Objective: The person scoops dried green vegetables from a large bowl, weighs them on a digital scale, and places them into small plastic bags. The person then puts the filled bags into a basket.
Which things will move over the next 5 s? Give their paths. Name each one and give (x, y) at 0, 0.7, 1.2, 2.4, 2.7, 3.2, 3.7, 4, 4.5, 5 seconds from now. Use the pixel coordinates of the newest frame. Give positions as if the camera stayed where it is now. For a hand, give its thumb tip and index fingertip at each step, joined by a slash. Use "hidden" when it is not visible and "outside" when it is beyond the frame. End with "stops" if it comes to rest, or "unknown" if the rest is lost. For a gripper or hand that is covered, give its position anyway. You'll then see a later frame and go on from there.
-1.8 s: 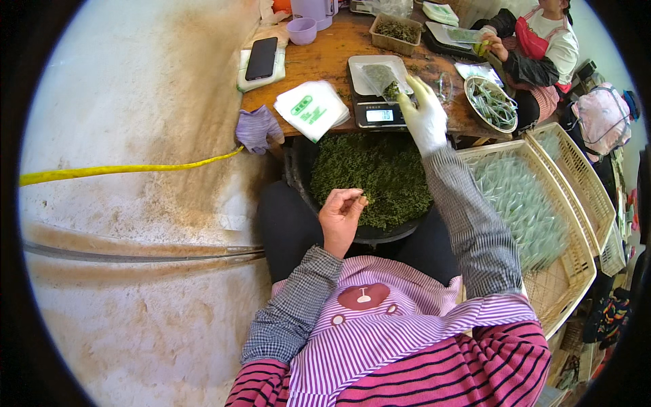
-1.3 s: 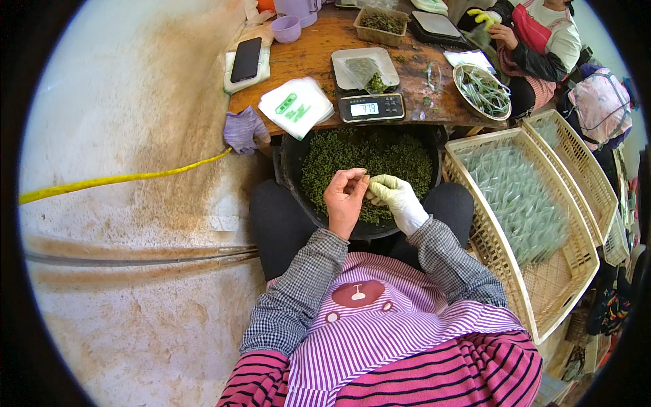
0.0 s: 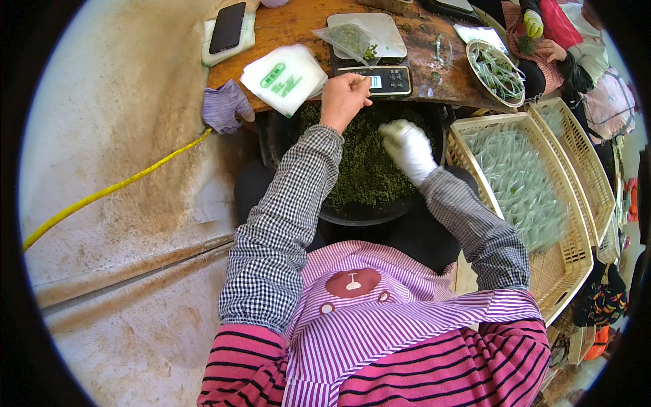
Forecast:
small clear plastic bag of greens: (349, 40) (349, 40) (349, 40) (349, 40) (349, 40) (349, 43) (392, 168) (402, 177) (456, 213) (540, 204)
left hand: (370, 78)/(368, 84) (364, 119)/(366, 120) (371, 65)/(370, 76) (349, 166)/(351, 169) (349, 164)/(351, 166) (332, 107)/(321, 79) (373, 148)/(377, 145) (394, 163)/(396, 163) (419, 169)/(423, 174) (484, 137)/(490, 141)
right hand: (387, 142)/(384, 133) (410, 135)/(404, 132) (387, 65)/(393, 57) (378, 191)/(382, 184) (383, 155)/(379, 152) (370, 38)/(368, 36) (418, 155)/(403, 143) (387, 185)/(382, 169) (412, 201)/(410, 192) (493, 197)/(512, 172)

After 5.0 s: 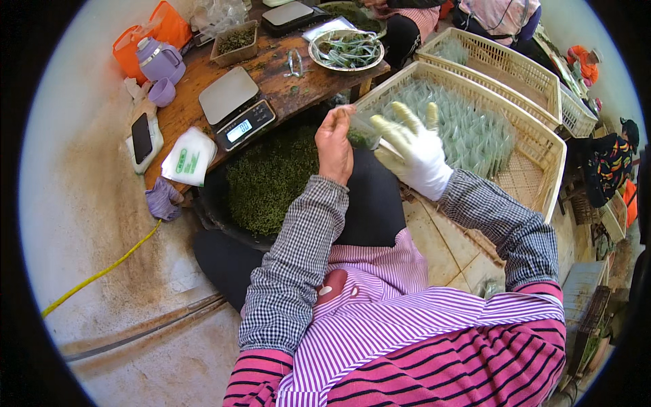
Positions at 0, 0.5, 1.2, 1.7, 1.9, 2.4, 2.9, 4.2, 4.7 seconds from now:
small clear plastic bag of greens: (361, 127) (490, 117) hidden hidden hidden hidden hidden hidden hidden
small clear plastic bag of greens: hidden hidden hidden (188, 155) (218, 168) (287, 219) (240, 234) (275, 214) (274, 215)
left hand: (341, 110)/(351, 109) (434, 104)/(433, 94) (312, 141)/(310, 135) (204, 152)/(201, 158) (219, 163)/(218, 164) (279, 226)/(269, 220) (226, 231)/(220, 233) (274, 221)/(278, 219) (274, 221)/(275, 220)
right hand: (382, 152)/(375, 120) (494, 110)/(493, 102) (522, 122)/(521, 121) (383, 102)/(377, 93) (272, 164)/(267, 153) (279, 217)/(286, 216) (289, 231)/(281, 216) (275, 206)/(268, 181) (285, 193)/(270, 182)

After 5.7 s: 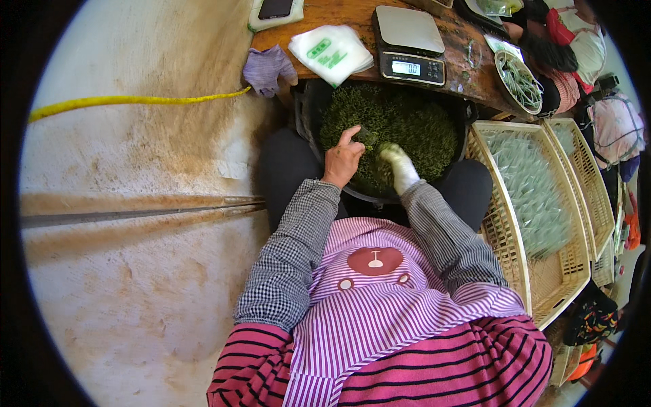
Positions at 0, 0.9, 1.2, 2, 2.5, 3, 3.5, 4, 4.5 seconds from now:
small clear plastic bag of greens: (361, 148) (365, 154) (365, 144) (368, 149) (367, 156) (374, 155) (413, 33) stops
left hand: (361, 150)/(362, 148) (363, 160)/(363, 160) (359, 155)/(360, 155) (360, 157)/(362, 155) (359, 161)/(361, 161) (373, 167)/(372, 161) (366, 177)/(370, 167) (381, 177)/(380, 171) (383, 156)/(381, 152)
right hand: (384, 150)/(381, 145) (391, 150)/(376, 137) (393, 148)/(387, 130) (379, 158)/(372, 137) (383, 150)/(372, 139) (375, 144)/(371, 135) (433, 44)/(428, 27) (403, 177)/(402, 151) (401, 165)/(400, 162)

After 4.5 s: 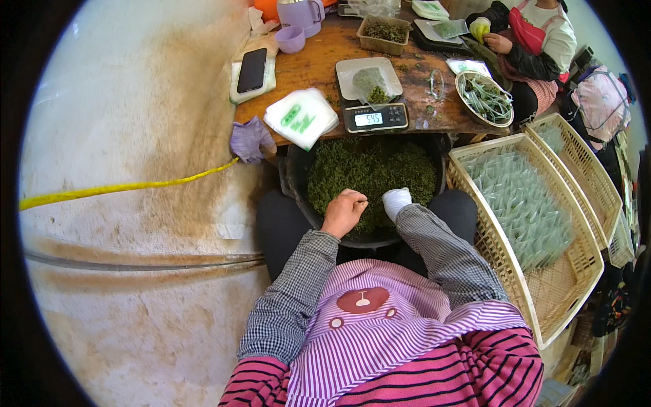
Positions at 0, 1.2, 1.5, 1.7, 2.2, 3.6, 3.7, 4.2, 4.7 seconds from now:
left hand: (365, 204)/(363, 200) (377, 129)/(382, 127) (374, 153)/(381, 153) (369, 172)/(375, 172) (362, 198)/(366, 198) (364, 200)/(367, 203) (359, 194)/(363, 201) (360, 198)/(362, 200) (352, 202)/(355, 202)
right hand: (391, 208)/(390, 204) (394, 155)/(388, 130) (403, 176)/(400, 155) (401, 165)/(406, 146) (385, 127)/(392, 124) (386, 202)/(382, 197) (396, 188)/(392, 180) (374, 202)/(372, 207) (397, 169)/(395, 171)

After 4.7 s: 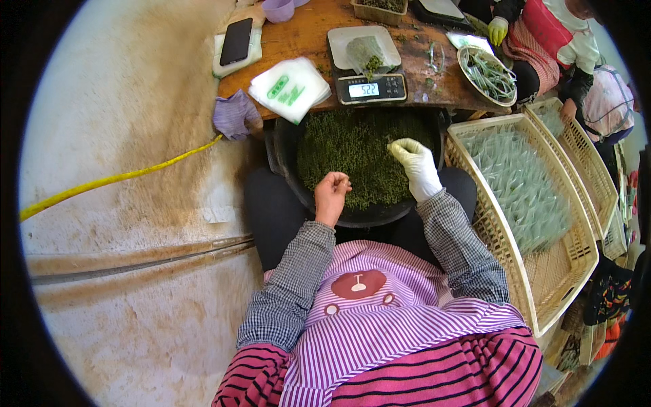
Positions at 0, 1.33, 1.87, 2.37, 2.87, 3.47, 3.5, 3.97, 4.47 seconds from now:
small clear plastic bag of greens: (365, 55) (365, 55) (363, 53) (377, 155) (388, 165) (372, 153) (370, 153) (372, 175) (454, 177)
left hand: (345, 179)/(347, 179) (352, 190)/(352, 181) (348, 187)/(348, 177) (369, 152)/(366, 135) (368, 161)/(374, 158) (355, 153)/(359, 146) (354, 153)/(357, 146) (372, 165)/(378, 164) (448, 145)/(454, 149)
right hand: (394, 144)/(392, 147) (372, 112)/(376, 100) (387, 78)/(376, 57) (394, 150)/(381, 145) (421, 157)/(404, 139) (428, 89)/(432, 90) (422, 95)/(426, 94) (376, 192)/(372, 178) (454, 185)/(463, 167)

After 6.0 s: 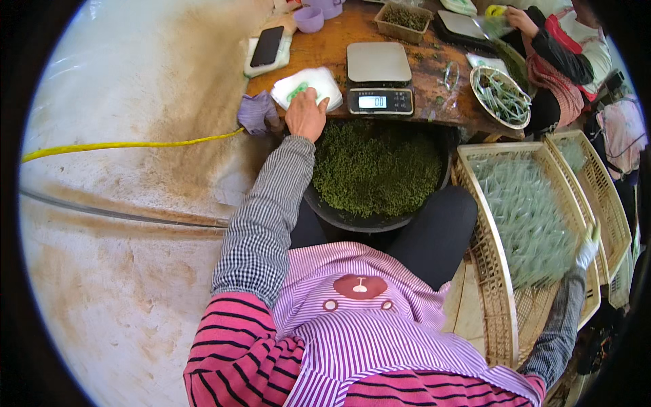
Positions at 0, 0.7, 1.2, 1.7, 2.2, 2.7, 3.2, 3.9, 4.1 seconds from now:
small clear plastic bag: (305, 90) (341, 183) (346, 202) (308, 172) (339, 180) (346, 193) (351, 199) (349, 200) (341, 198)
left hand: (325, 103)/(315, 100) (342, 188)/(342, 190) (332, 197)/(325, 193) (295, 175)/(288, 169) (332, 185)/(332, 185) (336, 197)/(338, 198) (346, 199)/(348, 195) (346, 207)/(350, 203) (338, 195)/(343, 191)
right hand: (590, 225)/(597, 220) (363, 184)/(362, 183) (341, 165)/(350, 174) (345, 215)/(353, 196) (364, 168)/(363, 168) (348, 183)/(352, 169) (354, 189)/(357, 184) (355, 195)/(367, 186) (355, 175)/(359, 175)

